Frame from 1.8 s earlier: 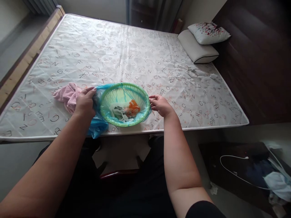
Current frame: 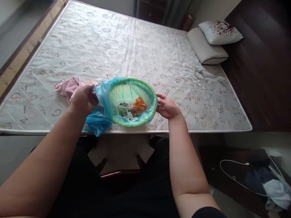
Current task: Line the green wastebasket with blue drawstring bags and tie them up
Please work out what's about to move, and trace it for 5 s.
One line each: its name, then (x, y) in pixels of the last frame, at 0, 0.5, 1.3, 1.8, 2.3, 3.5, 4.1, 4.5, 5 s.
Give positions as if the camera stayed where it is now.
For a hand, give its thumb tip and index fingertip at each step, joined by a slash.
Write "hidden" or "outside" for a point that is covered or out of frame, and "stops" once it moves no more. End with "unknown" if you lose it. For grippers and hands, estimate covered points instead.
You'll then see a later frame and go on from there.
green plastic wastebasket: (133, 103) (133, 99) (129, 84) stops
blue drawstring bag with trash: (127, 104) (128, 100) (132, 104) (130, 98) (121, 101) (135, 89) (133, 89) (133, 89) (129, 95)
left hand: (96, 86)/(98, 86) (89, 80)/(98, 77) (116, 91)/(122, 84) (108, 82)/(106, 68) (93, 74)/(86, 57) (112, 84)/(109, 88) (120, 92)/(117, 109) (118, 91)/(120, 76) (110, 79)/(120, 98)
right hand: (154, 99)/(155, 96) (156, 100)/(159, 97) (155, 94)/(155, 90) (167, 78)/(161, 74) (162, 72)/(164, 56) (139, 82)/(137, 65) (124, 94)/(120, 96) (118, 88)/(118, 93) (119, 93)/(113, 84)

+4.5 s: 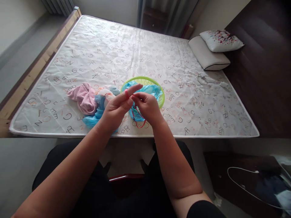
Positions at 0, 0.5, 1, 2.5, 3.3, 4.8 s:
blue drawstring bag with trash: (145, 97) (141, 103) (140, 105) (139, 107) (144, 107) (144, 106)
left hand: (133, 99)/(135, 86) (126, 89)/(133, 105) (131, 90)/(131, 111) (153, 118)/(150, 123) (143, 103)/(141, 107) (141, 114)/(142, 117)
right hand: (131, 96)/(129, 100) (132, 100)/(126, 92) (134, 103)/(134, 104) (149, 86)/(145, 73) (156, 89)/(155, 90) (137, 102)/(139, 110)

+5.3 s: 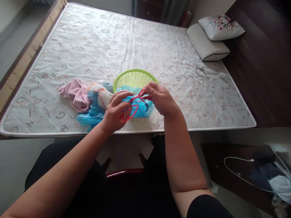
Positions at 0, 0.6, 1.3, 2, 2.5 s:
green plastic wastebasket: (135, 88) (135, 88) (135, 88) (135, 88) (142, 95)
blue drawstring bag with trash: (136, 103) (136, 100) (136, 97) (134, 102) (132, 108)
left hand: (132, 108)/(132, 110) (110, 95)/(107, 107) (80, 83)/(89, 92) (115, 116)/(115, 112) (123, 101)/(120, 90)
right hand: (145, 83)/(146, 92) (158, 85)/(163, 96) (164, 81)/(165, 92) (143, 95)/(144, 88) (135, 111)/(132, 114)

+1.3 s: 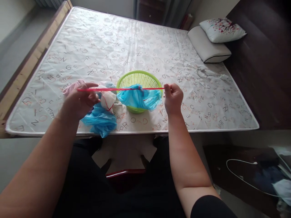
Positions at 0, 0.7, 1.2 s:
green plastic wastebasket: (139, 90) (139, 90) (145, 96)
blue drawstring bag with trash: (139, 98) (137, 103) (135, 109)
left hand: (86, 85)/(94, 93) (118, 117)/(117, 112) (126, 102)/(122, 91)
right hand: (166, 83)/(167, 94) (146, 96)/(147, 89) (137, 112)/(135, 115)

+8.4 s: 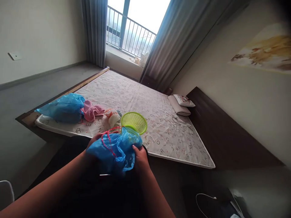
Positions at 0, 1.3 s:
empty blue drawstring bag: (116, 150) (129, 153)
left hand: (108, 130)/(112, 136) (122, 144)/(118, 143)
right hand: (132, 145)/(133, 142) (144, 142)/(145, 142)

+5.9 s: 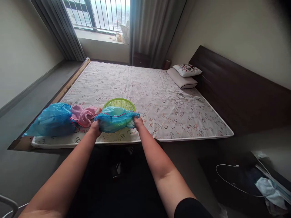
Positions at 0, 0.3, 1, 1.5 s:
green plastic wastebasket: (119, 111) (119, 111) (124, 129) (123, 129)
empty blue drawstring bag: (116, 120) (118, 126) (122, 134) (122, 132)
left hand: (102, 116)/(105, 115) (103, 123)/(104, 122) (109, 129)/(110, 123) (110, 124)/(110, 122)
right hand: (133, 116)/(133, 116) (136, 123)/(136, 122) (141, 131)/(138, 121) (136, 121)/(135, 121)

